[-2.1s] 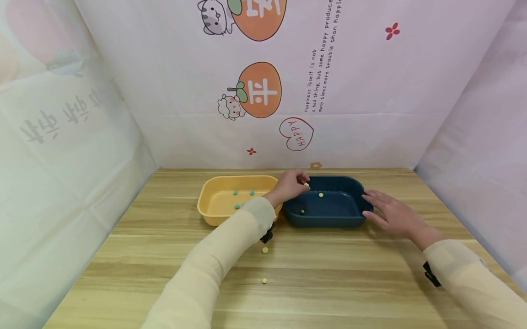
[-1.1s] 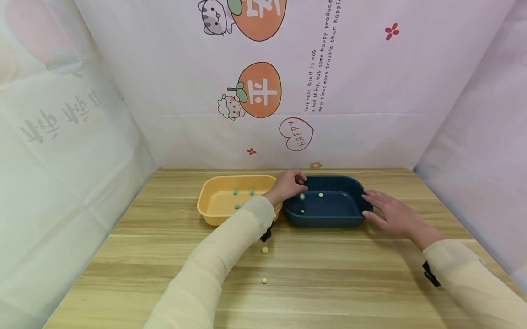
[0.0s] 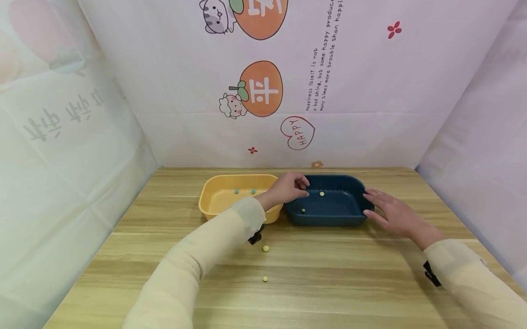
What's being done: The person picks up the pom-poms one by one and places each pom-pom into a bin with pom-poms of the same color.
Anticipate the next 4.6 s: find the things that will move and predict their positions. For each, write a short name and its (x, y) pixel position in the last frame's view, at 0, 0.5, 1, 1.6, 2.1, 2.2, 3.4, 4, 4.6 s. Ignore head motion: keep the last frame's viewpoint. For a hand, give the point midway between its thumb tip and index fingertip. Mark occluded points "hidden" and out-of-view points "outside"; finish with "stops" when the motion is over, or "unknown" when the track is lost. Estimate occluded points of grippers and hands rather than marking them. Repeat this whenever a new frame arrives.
left hand: (314, 191) (308, 196) (294, 203) (284, 229) (277, 251) (276, 254) (274, 280) stops

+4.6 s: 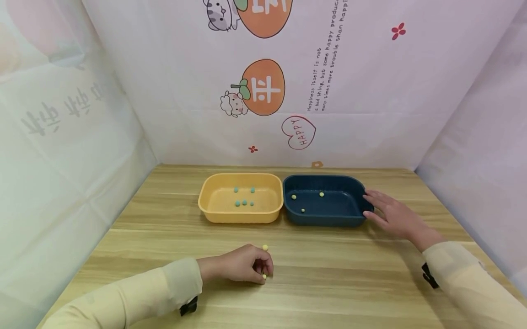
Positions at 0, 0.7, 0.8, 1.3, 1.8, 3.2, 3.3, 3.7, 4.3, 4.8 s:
small yellow pom-pom: (264, 276) (276, 255) (279, 247) (297, 215) (312, 194) stops
left hand: (272, 280) (284, 257) (286, 248) (306, 215) (320, 195) (315, 186) (315, 186) (315, 188) (305, 200) (292, 218)

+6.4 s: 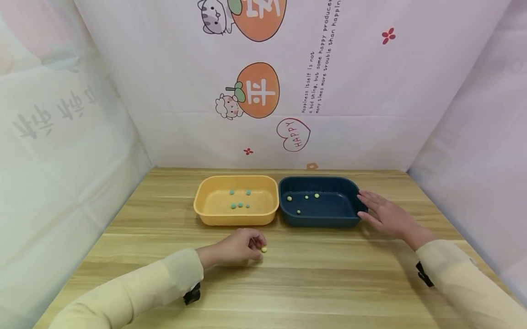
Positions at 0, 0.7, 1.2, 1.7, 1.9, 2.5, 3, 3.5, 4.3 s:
yellow pom-pom: (263, 249) (264, 248) (265, 248) (276, 236) (282, 227) (298, 203) (308, 195) (310, 189) (310, 203)
left hand: (269, 253) (273, 251) (273, 250) (283, 236) (291, 229) (307, 204) (315, 196) (317, 191) (318, 191)

